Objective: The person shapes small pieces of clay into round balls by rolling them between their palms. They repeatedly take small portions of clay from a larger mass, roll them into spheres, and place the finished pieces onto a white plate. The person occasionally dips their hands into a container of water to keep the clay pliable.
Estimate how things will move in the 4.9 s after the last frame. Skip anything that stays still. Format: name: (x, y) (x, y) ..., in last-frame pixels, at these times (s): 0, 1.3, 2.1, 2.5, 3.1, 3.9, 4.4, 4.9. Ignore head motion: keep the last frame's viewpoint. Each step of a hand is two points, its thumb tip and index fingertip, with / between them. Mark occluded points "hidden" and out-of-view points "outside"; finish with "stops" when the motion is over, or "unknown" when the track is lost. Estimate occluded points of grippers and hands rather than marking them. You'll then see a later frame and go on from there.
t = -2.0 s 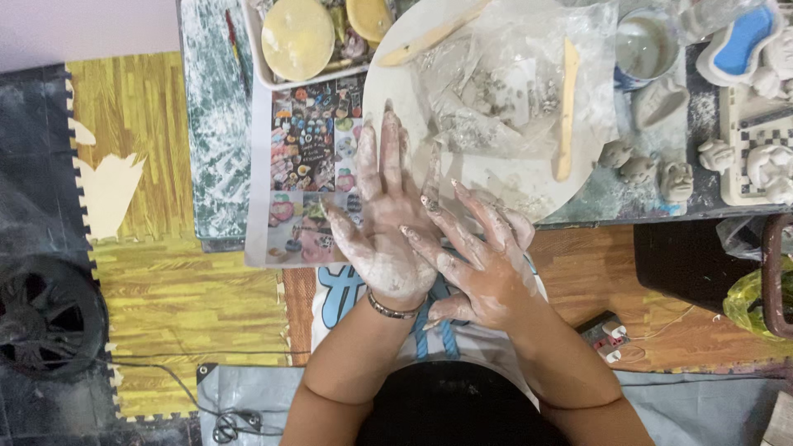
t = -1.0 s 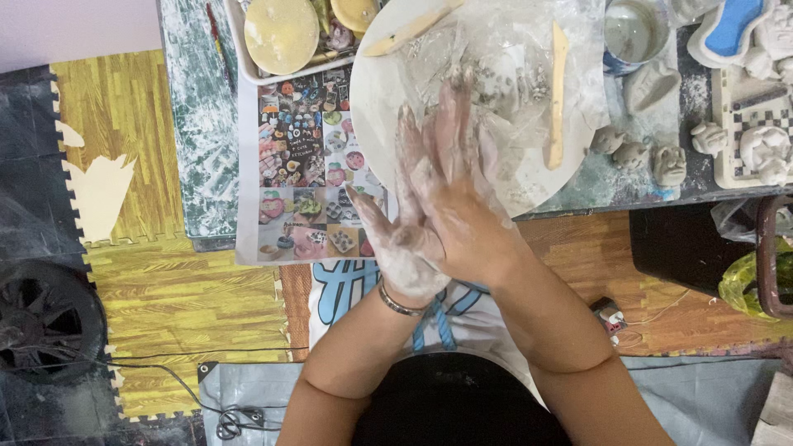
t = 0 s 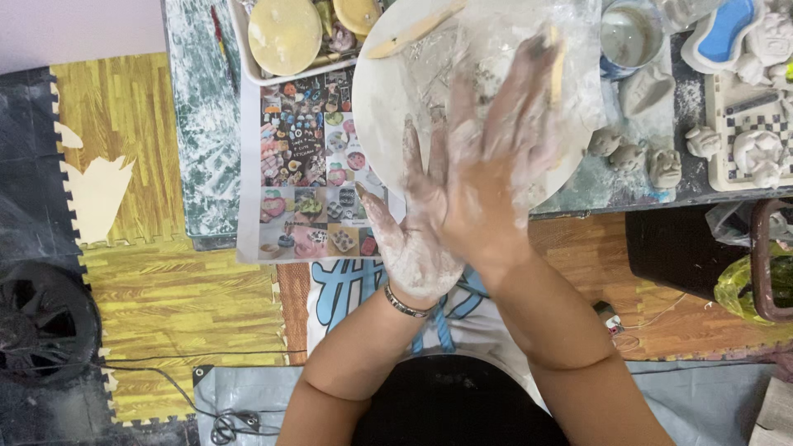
small piece of gray clay: hidden hidden hidden hidden (510, 121) (466, 184) (463, 204) (467, 219)
left hand: (356, 192)/(416, 127) (244, 186)/(296, 106) (326, 216)/(345, 196) (326, 211)/(347, 195) (396, 195)/(411, 180) (447, 191)/(457, 192) (457, 221)/(469, 210) (463, 230)/(471, 220)
right hand: (411, 177)/(469, 75) (566, 114)/(596, 79) (534, 111)/(544, 96) (530, 112)/(546, 84) (512, 137)/(522, 124) (487, 215)/(491, 170) (470, 236)/(465, 202) (474, 227)/(477, 206)

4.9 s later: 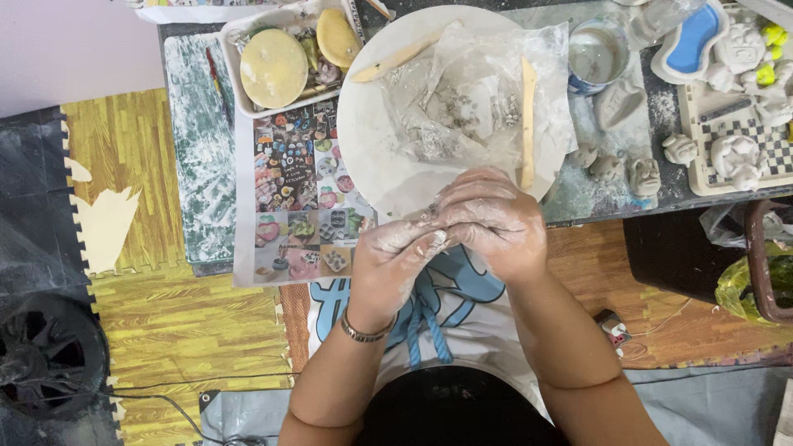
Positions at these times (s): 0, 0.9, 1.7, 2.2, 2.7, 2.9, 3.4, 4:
small piece of gray clay: (439, 228) (460, 210) (458, 206) (458, 207) (461, 207) (460, 218) (425, 230) (422, 222)
left hand: (436, 239)/(445, 229) (403, 228)/(420, 225) (396, 230)/(419, 225) (394, 225)/(422, 225) (400, 228)/(424, 222) (404, 225)/(430, 223) (425, 240)/(443, 232) (412, 234)/(422, 225)
right hand: (443, 235)/(445, 216) (464, 215)/(477, 197) (472, 201)/(479, 193) (468, 204)/(477, 198) (473, 203)/(483, 196) (464, 216)/(475, 207) (424, 250)/(427, 220) (428, 243)/(422, 211)

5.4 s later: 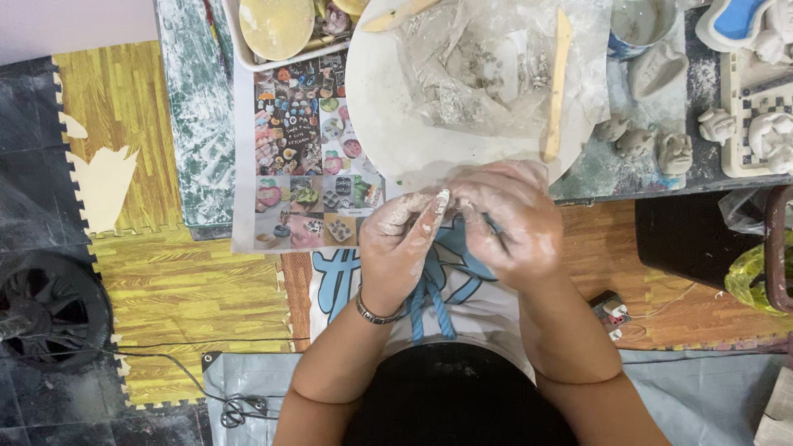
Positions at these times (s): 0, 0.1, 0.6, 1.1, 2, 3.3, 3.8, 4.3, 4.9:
small piece of gray clay: (451, 198) (449, 197) (427, 197) (444, 210) (435, 214) hidden hidden hidden hidden
left hand: (439, 210)/(445, 199) (436, 209)/(441, 204) (420, 212)/(430, 208) (436, 221)/(441, 212) (432, 215)/(449, 216) (302, 209)/(357, 123) (298, 215)/(324, 124) (284, 211)/(324, 119) (292, 207)/(328, 118)
right hand: (464, 207)/(458, 192) (477, 189)/(477, 173) (525, 144)/(531, 134) (527, 126)/(548, 115) (476, 239)/(484, 206) (408, 272)/(404, 233) (401, 309)/(396, 222) (420, 313)/(396, 239) (411, 317)/(394, 242)

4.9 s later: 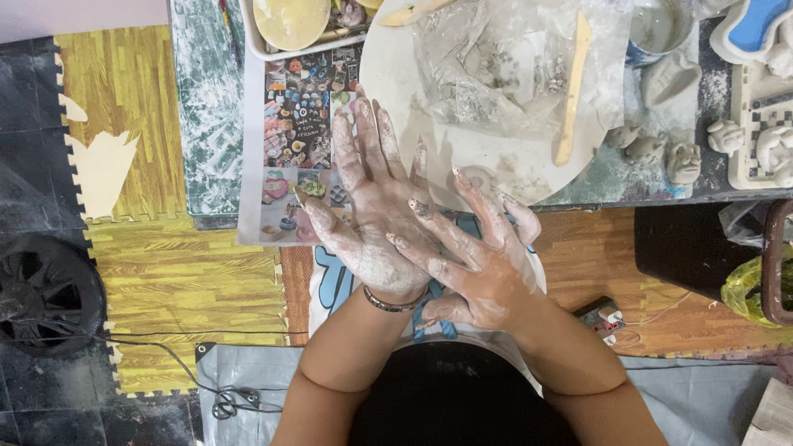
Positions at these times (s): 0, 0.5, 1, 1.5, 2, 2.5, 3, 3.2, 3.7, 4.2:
left hand: (302, 202)/(341, 112) (304, 202)/(344, 116) (306, 213)/(337, 130) (312, 229)/(331, 139) (346, 230)/(337, 143) (309, 220)/(331, 140) (309, 220)/(331, 138) (307, 221)/(331, 139) (331, 230)/(329, 148) (308, 226)/(331, 137)
right hand: (418, 318)/(403, 242) (410, 316)/(399, 243) (421, 321)/(406, 246) (428, 331)/(405, 250) (432, 320)/(409, 242) (449, 346)/(406, 259) (459, 342)/(408, 263) (451, 330)/(407, 249) (434, 321)/(404, 251) (426, 330)/(404, 268)

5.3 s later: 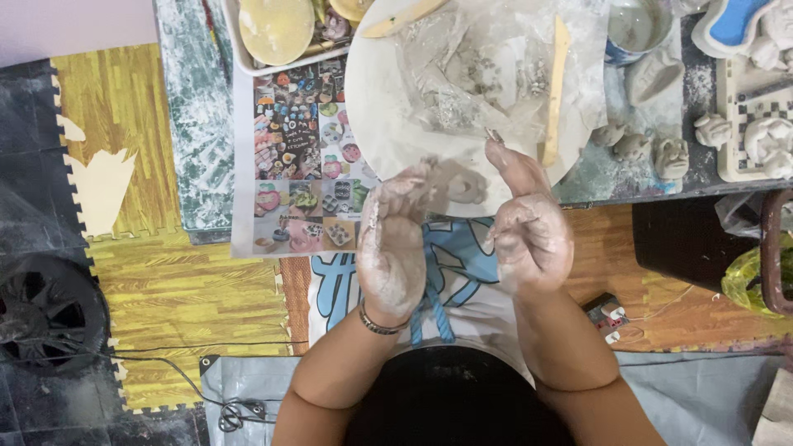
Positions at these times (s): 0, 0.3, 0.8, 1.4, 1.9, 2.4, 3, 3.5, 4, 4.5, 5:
small piece of gray clay: hidden (477, 244) (457, 235) (463, 234) (439, 223) (443, 225) (462, 238) (467, 241) (484, 280) (487, 296) (490, 303)
left hand: (374, 212)/(412, 188) (390, 231)/(419, 211) (447, 245)/(458, 232) (451, 246)/(450, 241) (424, 223)/(435, 220) (430, 230)/(440, 225) (449, 253)/(454, 244) (449, 258)/(457, 247) (466, 285)/(479, 279) (466, 296)/(475, 296) (479, 315)/(465, 323)
right hand: (490, 230)/(498, 224) (472, 249)/(488, 230) (452, 249)/(463, 225) (456, 243)/(454, 219) (461, 237)/(462, 195) (451, 243)/(450, 211) (470, 264)/(470, 235) (473, 269)/(481, 249) (508, 314)/(513, 295) (516, 340)/(508, 308) (507, 330)/(501, 304)

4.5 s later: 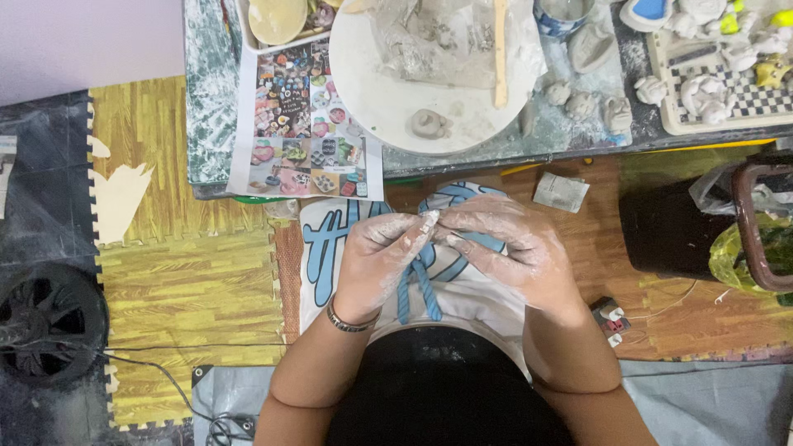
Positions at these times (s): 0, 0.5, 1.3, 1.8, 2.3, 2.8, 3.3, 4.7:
small piece of gray clay: (437, 221) (440, 225) (444, 225) (440, 221) (436, 229) (439, 230) (437, 226) (400, 210)
left hand: (425, 227)/(435, 232) (431, 233)/(425, 249) (436, 232)/(433, 232) (433, 230)/(430, 226) (433, 237)/(426, 229) (433, 239)/(428, 232) (433, 235)/(425, 231) (396, 215)/(407, 213)
right hand: (459, 247)/(448, 218) (456, 247)/(447, 222) (452, 242)/(444, 218) (446, 243)/(439, 217) (444, 246)/(433, 222) (441, 247)/(435, 216) (443, 248)/(436, 220) (500, 100)/(504, 87)

